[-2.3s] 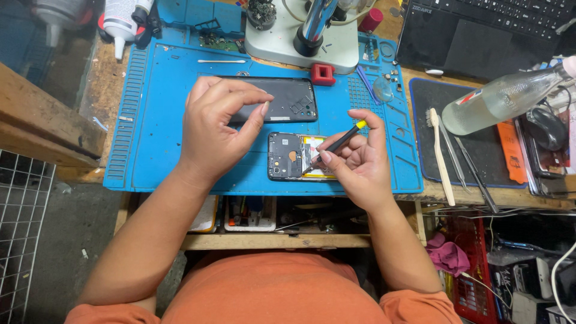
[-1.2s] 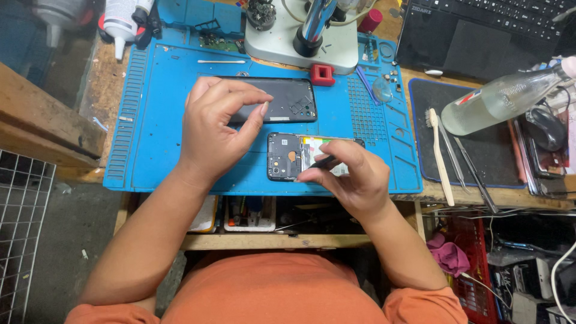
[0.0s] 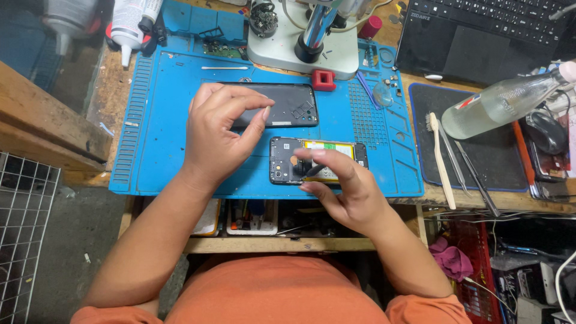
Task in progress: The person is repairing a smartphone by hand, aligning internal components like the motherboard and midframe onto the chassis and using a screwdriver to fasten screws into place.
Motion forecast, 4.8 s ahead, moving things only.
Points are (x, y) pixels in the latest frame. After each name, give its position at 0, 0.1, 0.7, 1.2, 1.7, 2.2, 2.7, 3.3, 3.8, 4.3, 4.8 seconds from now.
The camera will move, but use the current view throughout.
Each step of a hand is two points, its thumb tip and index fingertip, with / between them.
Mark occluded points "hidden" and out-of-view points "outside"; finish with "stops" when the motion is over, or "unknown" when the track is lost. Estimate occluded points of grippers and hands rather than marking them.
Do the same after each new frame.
black screwdriver with yellow cap: (305, 167) (314, 166) (309, 77) (307, 81) (394, 89) (396, 131) (331, 117) (335, 68) (306, 87) (302, 89) (348, 63)
left hand: (265, 112)/(267, 106) (257, 107)/(261, 93) (254, 105)/(257, 93) (257, 106)/(260, 95) (260, 110)/(262, 99) (262, 112)/(264, 103) (287, 149)/(286, 119) (252, 99)/(259, 84) (259, 119)/(260, 111) (267, 125)/(267, 113) (270, 121)/(267, 117)
right hand: (313, 182)/(316, 156) (313, 180)/(319, 148) (299, 93)/(311, 41) (296, 96)/(312, 49) (379, 97)/(430, 62) (384, 133)/(430, 102) (314, 131)/(358, 93) (319, 80)/(357, 39) (297, 98)/(314, 57) (296, 100)/(316, 58) (333, 74)/(374, 23)

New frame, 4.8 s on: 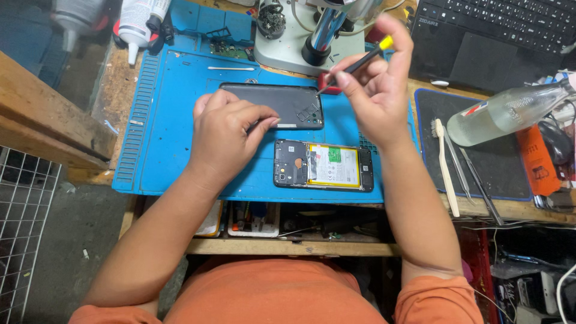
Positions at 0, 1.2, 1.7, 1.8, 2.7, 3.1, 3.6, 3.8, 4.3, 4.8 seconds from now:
black screwdriver with yellow cap: (355, 67) (323, 102) (324, 100) (323, 100) (367, 98) (365, 105) (361, 108) stops
dark phone back cover: (272, 106) (272, 106) (272, 106) (272, 106) (275, 107) (281, 94) (288, 90) (297, 76) (306, 67) (311, 70)
small black SIM tray: (304, 114) (304, 114) (304, 116) (305, 115) (348, 131) stops
left hand: (275, 122)/(272, 118) (265, 74)/(272, 68) (270, 59)/(283, 44) (272, 61)/(285, 46) (268, 87)/(265, 80) (274, 67)/(269, 58) (276, 68)/(279, 59) (277, 59)/(279, 47) (269, 61)/(273, 49) (263, 65)/(270, 57)
right hand: (340, 77)/(382, 27) (309, 122)/(314, 100) (310, 119)/(317, 103) (310, 119)/(318, 103) (348, 111)/(350, 99) (348, 116)/(348, 106) (346, 118)/(344, 106) stops

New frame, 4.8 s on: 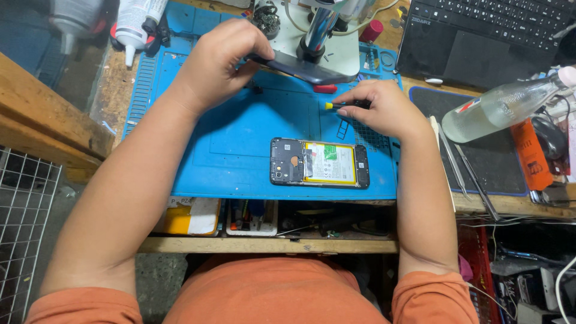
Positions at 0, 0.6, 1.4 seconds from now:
black screwdriver with yellow cap: (353, 104) (354, 103) (341, 114)
dark phone back cover: (298, 68) (303, 65) (304, 51)
left hand: (255, 65)/(261, 57) (259, 65)/(265, 58) (258, 55)/(259, 43)

